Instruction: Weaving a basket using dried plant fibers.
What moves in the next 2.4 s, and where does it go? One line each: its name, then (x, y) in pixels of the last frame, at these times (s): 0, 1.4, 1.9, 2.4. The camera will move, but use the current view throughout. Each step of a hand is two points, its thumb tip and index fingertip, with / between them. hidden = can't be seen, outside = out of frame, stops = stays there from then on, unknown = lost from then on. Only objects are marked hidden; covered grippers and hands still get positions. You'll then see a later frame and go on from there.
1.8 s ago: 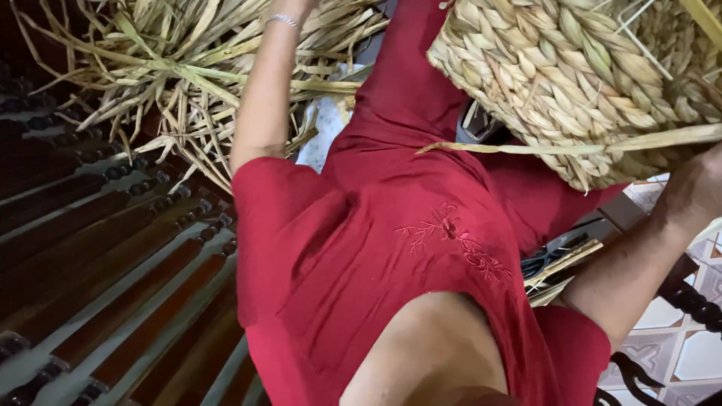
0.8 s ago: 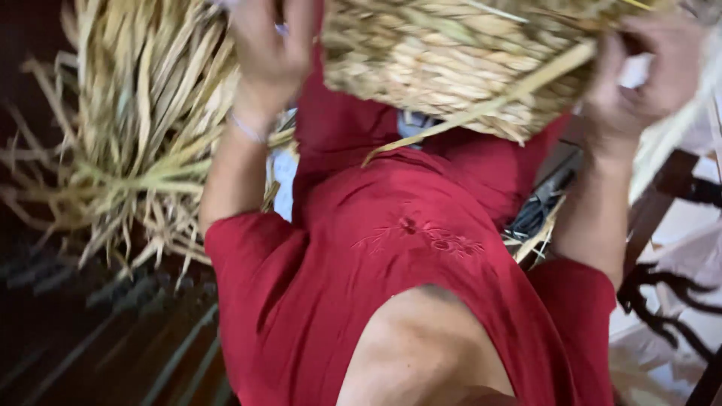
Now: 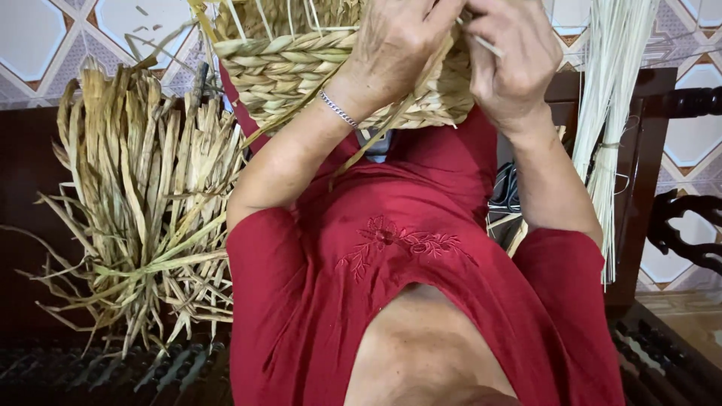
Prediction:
woven basket with yellow frame: (333, 62) (370, 68) (355, 76) (305, 78)
right hand: (476, 24)/(475, 25) (490, 29)/(483, 32) (475, 24)/(470, 16) (441, 43)/(443, 43)

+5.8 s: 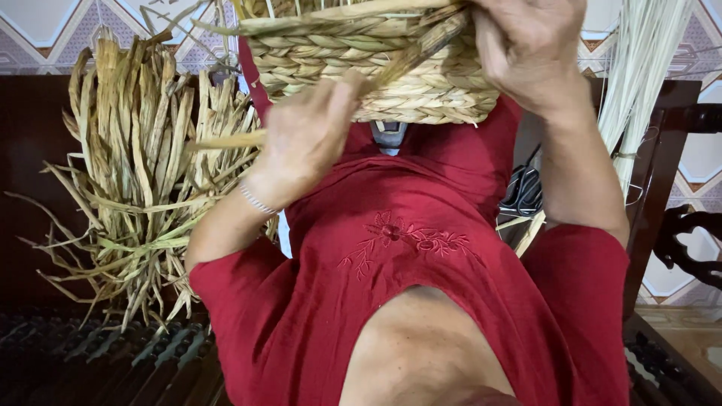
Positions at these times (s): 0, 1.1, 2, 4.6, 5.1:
woven basket with yellow frame: (372, 59) (383, 48) (405, 55) (395, 54) (401, 56)
thick dried fiber strand with dark end: (378, 79) (432, 130) (404, 141) (384, 81) (379, 74)
left hand: (354, 103)/(351, 88) (439, 53)/(447, 17) outside unknown
right hand: (491, 14)/outside (496, 39)/(489, 30) (486, 69)/(481, 65) (477, 89)/(488, 61) (495, 41)/(513, 50)

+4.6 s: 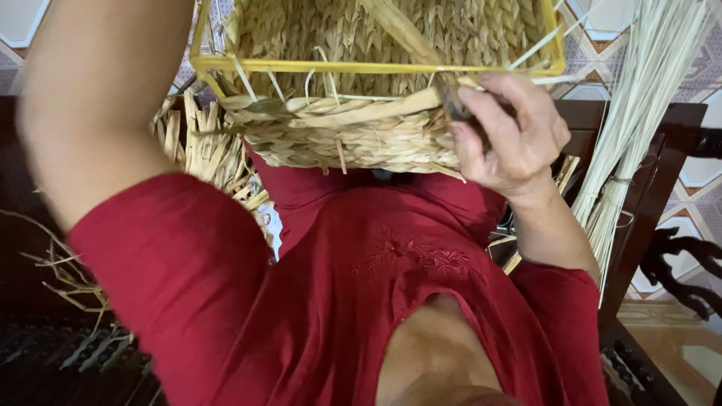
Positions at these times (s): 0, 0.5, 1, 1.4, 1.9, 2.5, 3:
thick dried fiber strand with dark end: (367, 112) (361, 104) (350, 94) stops
right hand: (459, 115)/(468, 90) (476, 68)/(493, 78) (539, 89)/(574, 87) (480, 59)/(500, 44) unknown

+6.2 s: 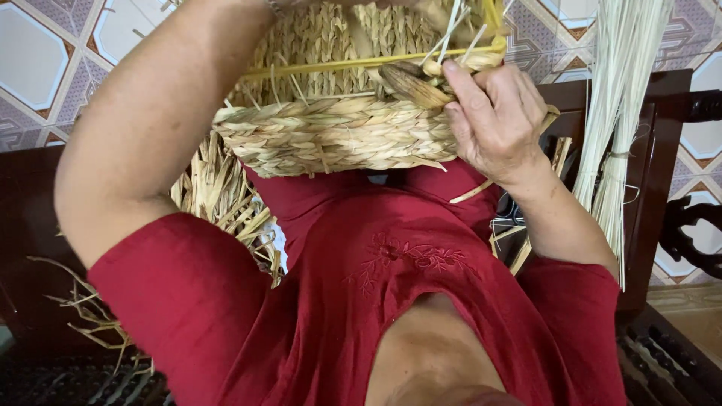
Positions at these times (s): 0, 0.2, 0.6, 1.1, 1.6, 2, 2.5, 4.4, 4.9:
woven basket with yellow frame: (361, 90) (361, 86) (354, 91) (352, 92) (354, 91) (354, 91) (343, 83) (347, 88) (351, 88)
thick dried fiber strand with dark end: (434, 99) (431, 102) (432, 96) (426, 104) (426, 103) (456, 115) stops
right hand: (445, 98)/(450, 63) (452, 102)/(451, 67) (455, 81)/(453, 74) (459, 69)/(462, 57) (459, 69)/(462, 63) (445, 77)/(463, 68) (459, 97)/(471, 106) (488, 45)/(535, 49) (514, 55)/(515, 78)

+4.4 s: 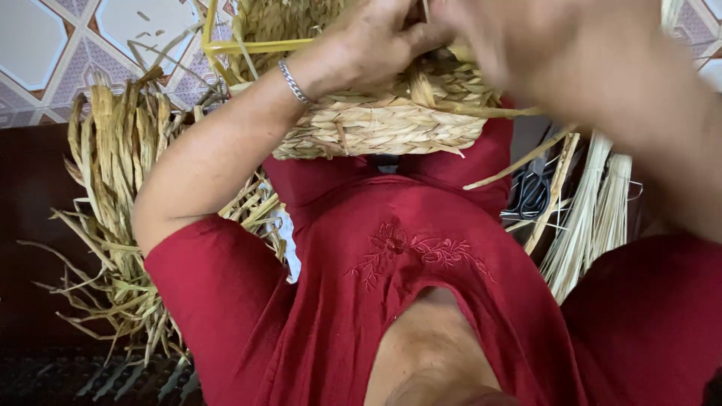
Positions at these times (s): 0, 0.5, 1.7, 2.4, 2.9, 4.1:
thick dried fiber strand with dark end: (479, 111) (479, 111) (503, 41) (518, 32) (480, 35) (520, 103)
left hand: (445, 25)/(441, 27) (448, 16)/(437, 19) (460, 18)/(470, 14) (460, 58)/(471, 25) (434, 61)/(436, 59) (484, 74)/(509, 37)
right hand: (528, 35)/(579, 40) (543, 46)/(541, 71) (537, 41)/(547, 58) (577, 40)/(576, 37) (492, 33)/(524, 25) (576, 32)/(569, 30)

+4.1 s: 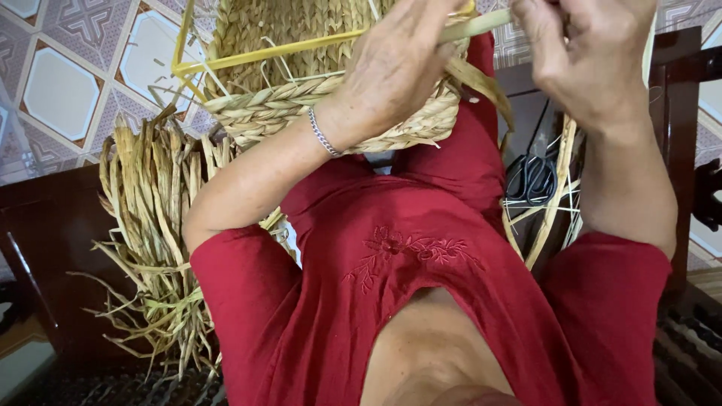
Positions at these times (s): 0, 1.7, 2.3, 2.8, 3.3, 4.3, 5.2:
woven basket with yellow frame: (333, 70) (339, 79) (338, 78) (344, 80) (336, 81) stops
thick dried fiber strand with dark end: (485, 86) hidden (462, 11) (450, 8) (443, 64) (344, 130) (371, 151)
left hand: (447, 62)/(459, 22) (455, 4)/(437, 26) (444, 28)/(445, 13) outside (432, 70)/(444, 57) (437, 88)/(441, 85) (448, 63)/(440, 53)

